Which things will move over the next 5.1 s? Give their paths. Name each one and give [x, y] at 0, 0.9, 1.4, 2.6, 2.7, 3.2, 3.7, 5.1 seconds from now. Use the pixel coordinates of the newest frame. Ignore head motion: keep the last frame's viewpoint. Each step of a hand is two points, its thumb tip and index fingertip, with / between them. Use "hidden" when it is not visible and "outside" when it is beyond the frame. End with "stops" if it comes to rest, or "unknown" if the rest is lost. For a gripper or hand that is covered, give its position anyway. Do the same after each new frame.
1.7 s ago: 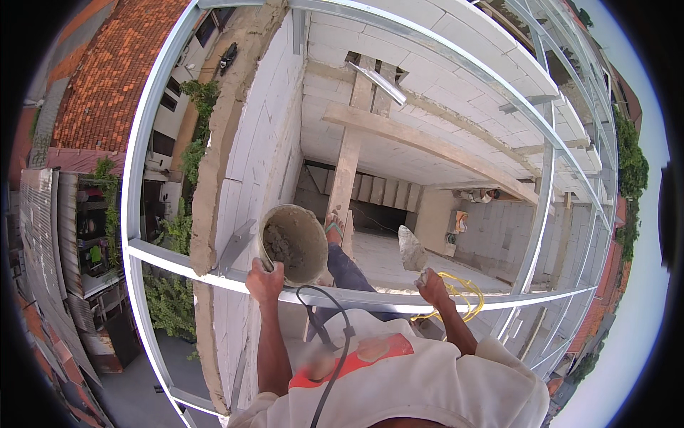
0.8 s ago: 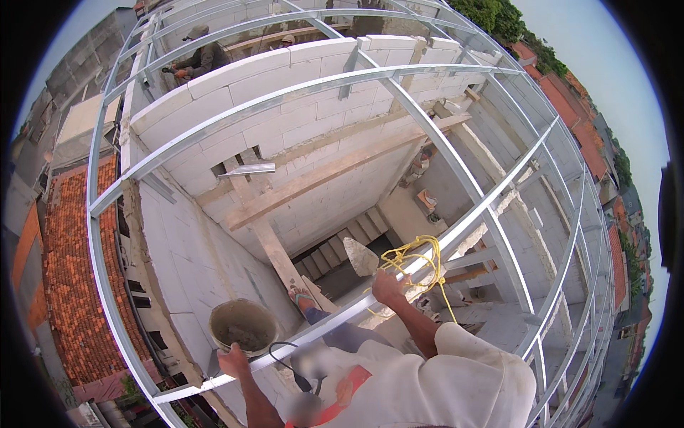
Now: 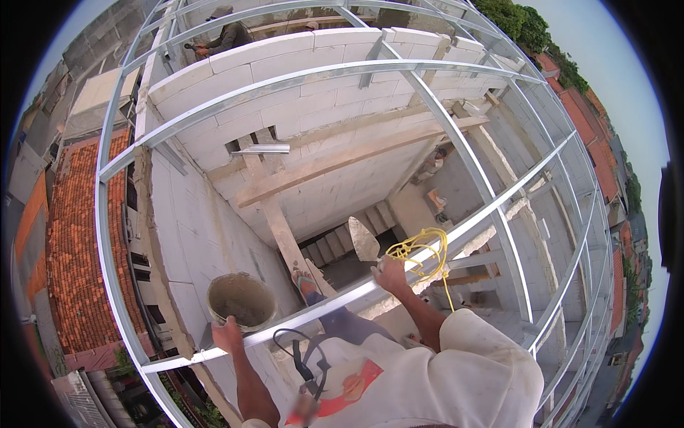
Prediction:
mortar bucket: [242, 302] [242, 303] [247, 304] [262, 184] [269, 181] [287, 176] [274, 175] [255, 221]
masonry trowel: [366, 243] [379, 249] [389, 266] [360, 266] [356, 268] [353, 262] [355, 258] [373, 266]
left hand: [230, 318]/[222, 323] [233, 321]/[226, 329] [238, 321]/[231, 330] [229, 192]/[225, 190] [236, 187]/[232, 181] [254, 174]/[251, 168] [241, 180]/[238, 172] [227, 228]/[223, 224]
right hand: [372, 269]/[382, 264] [379, 279]/[392, 265] [383, 272]/[393, 266] [371, 285]/[379, 280] [368, 286]/[376, 280] [364, 278]/[371, 275] [364, 280]/[373, 277] [373, 280]/[381, 274]

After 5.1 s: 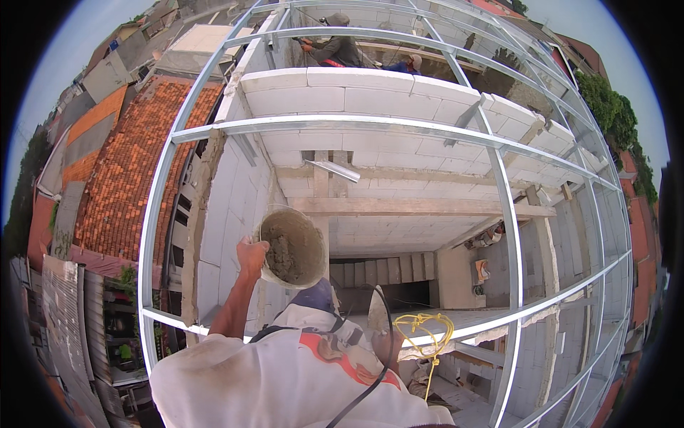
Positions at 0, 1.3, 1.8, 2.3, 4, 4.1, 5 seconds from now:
mortar bucket: [292, 248] [302, 173] [296, 157] [292, 159] [300, 149] [302, 150] [302, 160]
masonry trowel: [381, 323] [378, 329] [379, 331] [381, 332] [387, 104] [389, 102] [388, 115]
left hand: [266, 245]/[263, 239] [298, 155]/[294, 139] [283, 137]/[288, 115] [279, 136]/[281, 120] [283, 143]/[285, 123] [285, 144]/[287, 124] [292, 149]/[286, 132]
right hand: [374, 335]/[383, 333] [375, 354]/[383, 352] [371, 361]/[378, 358] [373, 346]/[382, 347] [381, 127]/[395, 128] [381, 125]/[393, 125] [382, 133]/[396, 134]

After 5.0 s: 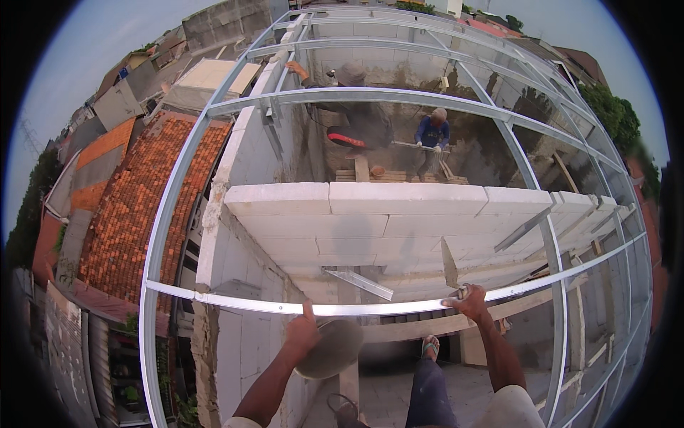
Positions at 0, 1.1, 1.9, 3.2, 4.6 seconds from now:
mortar bucket: [331, 348] [319, 362] [337, 364] [474, 156] [495, 166]
masonry trowel: [451, 269] [471, 292] [474, 300] [514, 208] [482, 184]
left hand: [315, 329]/[304, 302] [293, 349]/[282, 322] [305, 360]/[290, 321] [454, 137]/[447, 149] [489, 148]/[473, 154]
right hand: [443, 305]/[459, 297] [488, 321]/[492, 306] [490, 317]/[489, 307] [527, 227]/[525, 228] [503, 196]/[499, 191]

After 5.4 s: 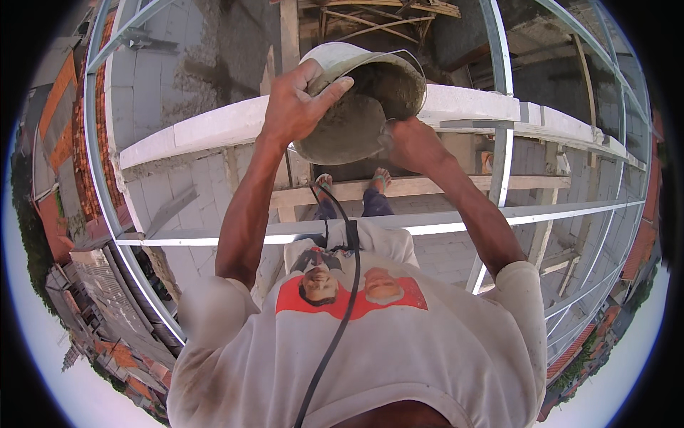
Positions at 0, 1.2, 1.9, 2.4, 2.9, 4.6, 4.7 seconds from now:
mortar bucket: [358, 103] [357, 109] [353, 91] [361, 84] stops
masonry trowel: [353, 128] [345, 133] [332, 116] [405, 122] [503, 115] [536, 109] [522, 96]
left hand: [350, 83]/[321, 91] [329, 96]/[303, 110] [311, 72]/[296, 95] [323, 54]/[302, 80] [321, 53]/[302, 77] [321, 59]/[299, 86] [324, 56]/[303, 83]
right hand: [393, 143]/[394, 140] [380, 149]/[386, 149] [350, 149]/[355, 150] [416, 168]/[416, 163] [484, 133]/[478, 135] [520, 134]/[527, 134] [504, 135]/[512, 131]

